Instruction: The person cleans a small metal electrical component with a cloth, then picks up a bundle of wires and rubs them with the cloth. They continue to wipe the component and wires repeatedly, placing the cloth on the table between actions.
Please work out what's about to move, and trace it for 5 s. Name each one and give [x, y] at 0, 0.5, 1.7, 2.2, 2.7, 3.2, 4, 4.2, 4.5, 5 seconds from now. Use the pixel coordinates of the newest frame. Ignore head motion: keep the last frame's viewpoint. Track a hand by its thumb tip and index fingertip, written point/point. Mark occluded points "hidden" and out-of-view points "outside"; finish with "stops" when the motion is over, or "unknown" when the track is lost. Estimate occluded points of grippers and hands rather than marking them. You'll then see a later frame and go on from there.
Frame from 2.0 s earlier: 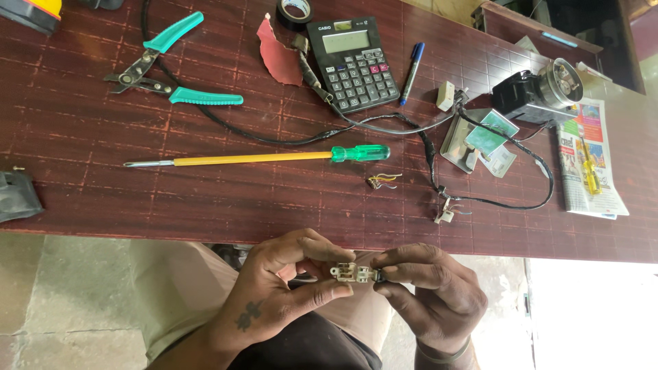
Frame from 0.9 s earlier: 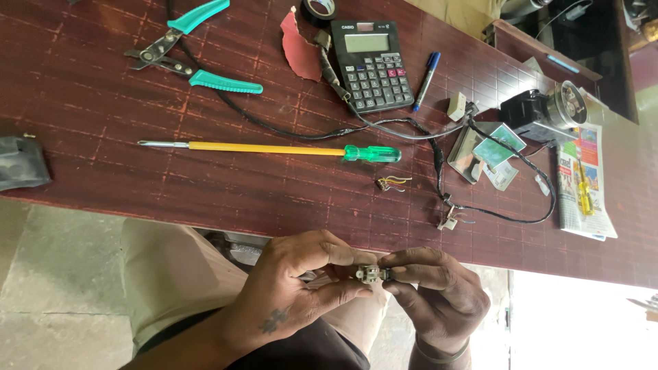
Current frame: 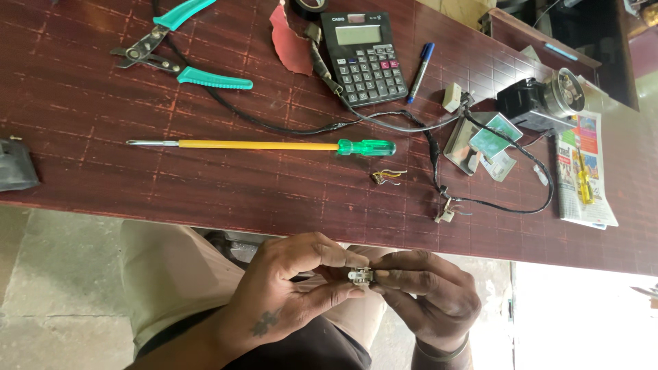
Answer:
small metal switch: [362, 276] [361, 274] [364, 277] [367, 276] [366, 277] [369, 275] [375, 274] [376, 276] [377, 274] [373, 272]
left hand: [360, 295]/[361, 263] [358, 292]/[361, 261] [357, 289]/[359, 268] [352, 287]/[357, 266] [350, 288]/[356, 268] [345, 288]/[351, 268] [336, 285]/[341, 265] stops
right hand: [375, 283]/[382, 273] [373, 285]/[384, 274] [368, 288]/[378, 280] [370, 289]/[381, 281] [368, 291]/[375, 279] [369, 290]/[374, 276] [372, 298]/[373, 282] [373, 298]/[375, 282] [373, 296]/[375, 282] [369, 294]/[373, 280]

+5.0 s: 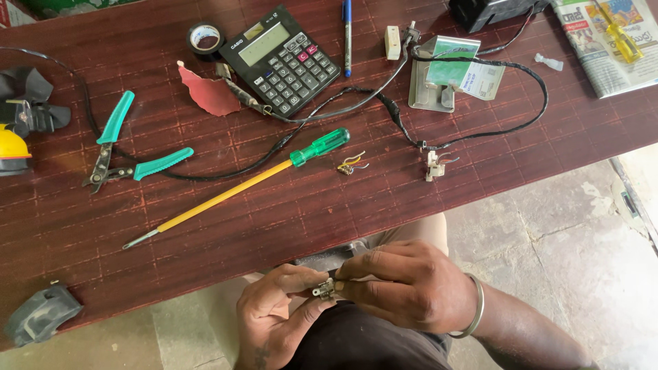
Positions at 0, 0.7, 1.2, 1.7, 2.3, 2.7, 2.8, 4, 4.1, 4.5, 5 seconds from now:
small metal switch: [325, 290] [311, 283] [270, 288] [210, 280] [157, 269] [164, 271] stops
small component with coloured wires: [351, 164] [351, 164] [351, 164] [351, 164] [351, 164] [351, 164] [351, 164] [358, 248] [356, 258] [349, 270] [342, 273]
left hand: [329, 298]/[326, 279] [319, 295]/[311, 273] [287, 297]/[280, 275] [231, 284]/[220, 265] [175, 276]/[156, 262] [174, 271]/[149, 245] [180, 250]/[161, 225] [345, 249]/[362, 247] [341, 256]/[356, 256] [339, 284]/[343, 252] [342, 287]/[338, 278]
right hand: [352, 303]/[345, 290] [333, 294]/[334, 281] [298, 293]/[284, 283] [237, 286]/[225, 272] [190, 268]/[170, 264] [303, 259]/[294, 239] [320, 257]/[312, 239] [375, 274]/[381, 236] [365, 284]/[372, 245] [355, 291]/[367, 267] [344, 293]/[351, 276]

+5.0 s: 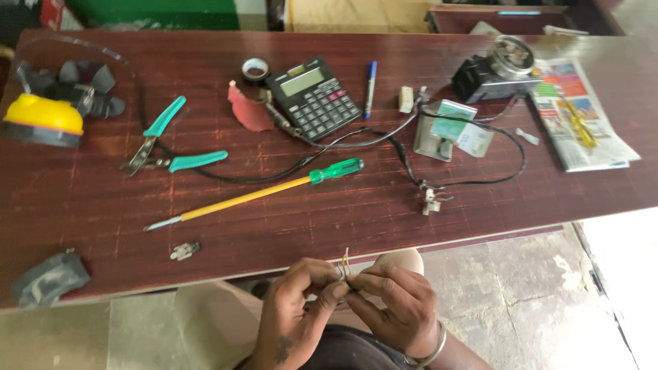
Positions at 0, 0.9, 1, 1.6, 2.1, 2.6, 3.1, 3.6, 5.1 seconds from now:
small component with coloured wires: [345, 272] [250, 307] [237, 319] [258, 310] [258, 305] [267, 285] [319, 260] [345, 259] [368, 242]
red abrasive cloth: [250, 110] [250, 110] [250, 110] [252, 120] [249, 131] [282, 113] [366, 89] [363, 226] [349, 244]
taped cable with white plug: [350, 145] [350, 145] [350, 145] [350, 145] [368, 151] [394, 138] [370, 198] stops
left hand: [344, 286]/[340, 281] [244, 319]/[247, 307] [233, 337]/[231, 322] [252, 323]/[245, 307] [253, 318]/[247, 272] [268, 302]/[266, 273] [320, 276]/[317, 258] [340, 262]/[335, 259] [345, 266]/[352, 230]
right hand: [344, 292]/[354, 275] [276, 114]/[266, 104] [258, 109]/[256, 90] [258, 125]/[253, 96] [259, 139]/[252, 104] [301, 120]/[299, 101] [370, 94]/[370, 75] [369, 230]/[377, 196] [371, 259]/[370, 246]

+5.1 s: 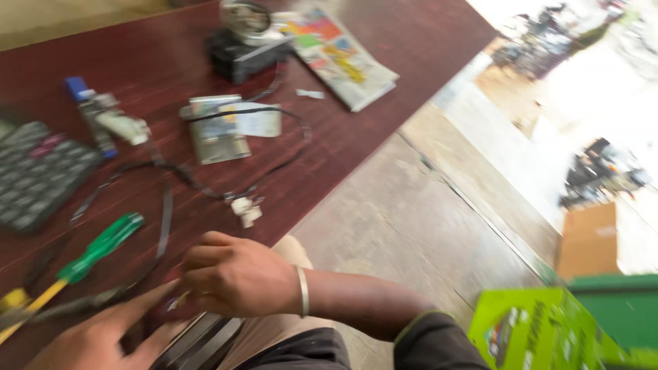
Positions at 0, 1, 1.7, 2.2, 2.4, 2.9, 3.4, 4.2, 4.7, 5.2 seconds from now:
small component with coloured wires: [177, 302] [187, 287] [200, 284] [191, 287] [216, 295] [188, 288] [191, 285] [194, 299] [194, 296] [190, 291]
red abrasive cloth: [159, 313] [174, 311] [191, 291] [178, 281] [179, 267] [165, 295] [167, 299] [183, 274] [177, 283] [177, 281]
left hand: [188, 321]/[179, 273] [178, 341]/[173, 292] [193, 329]/[179, 271] [204, 316]/[170, 283] [189, 333]/[181, 286] [170, 325]/[160, 284] [176, 325]/[160, 281] [188, 305]/[163, 260] [193, 306]/[166, 258] [194, 302]/[167, 257]
right hand: [197, 313]/[188, 300] [212, 294]/[188, 287] [212, 281]/[188, 293] [205, 290]/[188, 287] [209, 298]/[186, 292] [199, 309]/[191, 287] [202, 305]/[203, 290] [210, 288]/[204, 283] [207, 282]/[203, 282] [201, 291]/[188, 284]

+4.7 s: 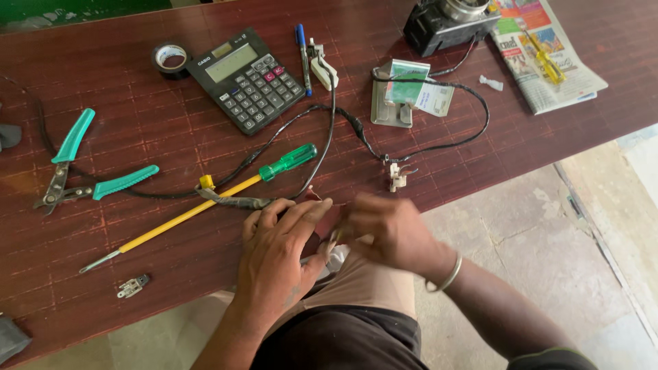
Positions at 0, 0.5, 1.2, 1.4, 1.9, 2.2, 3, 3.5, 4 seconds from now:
small component with coloured wires: [334, 241] [333, 235] [330, 238] [323, 229] [324, 236] [325, 253] [321, 241] [318, 233] [315, 234]
red abrasive cloth: [325, 224] [326, 223] [329, 220] [320, 219] [310, 244] [281, 242] [271, 240] [266, 238] hidden
left hand: [330, 249]/[325, 201] [332, 246]/[325, 200] [330, 248]/[322, 200] [331, 249]/[320, 201] [307, 246]/[310, 206] [269, 242]/[277, 222] unknown
right hand: [347, 233]/[345, 232] [342, 239]/[333, 229] [335, 240]/[327, 233] [334, 240]/[330, 233] [336, 249]/[333, 235] [332, 260]/[335, 253] [340, 254]/[326, 232] [330, 256]/[318, 233] [332, 256]/[328, 243]

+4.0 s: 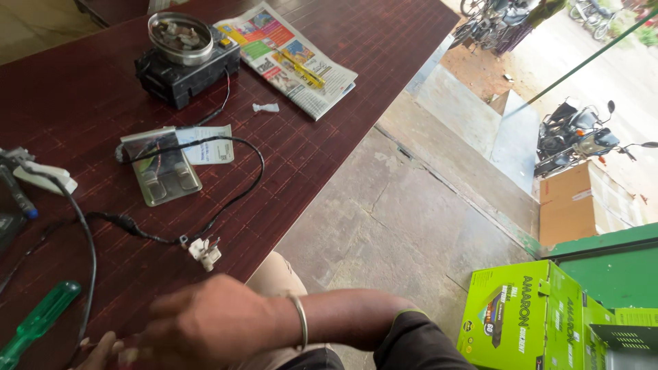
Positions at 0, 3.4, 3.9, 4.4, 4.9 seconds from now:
small component with coloured wires: [125, 356] hidden hidden hidden [88, 360]
right hand: [158, 368]/[153, 351] [154, 323]/[137, 307] [148, 324]/[132, 321] [143, 345]/[121, 340] outside/[97, 360]

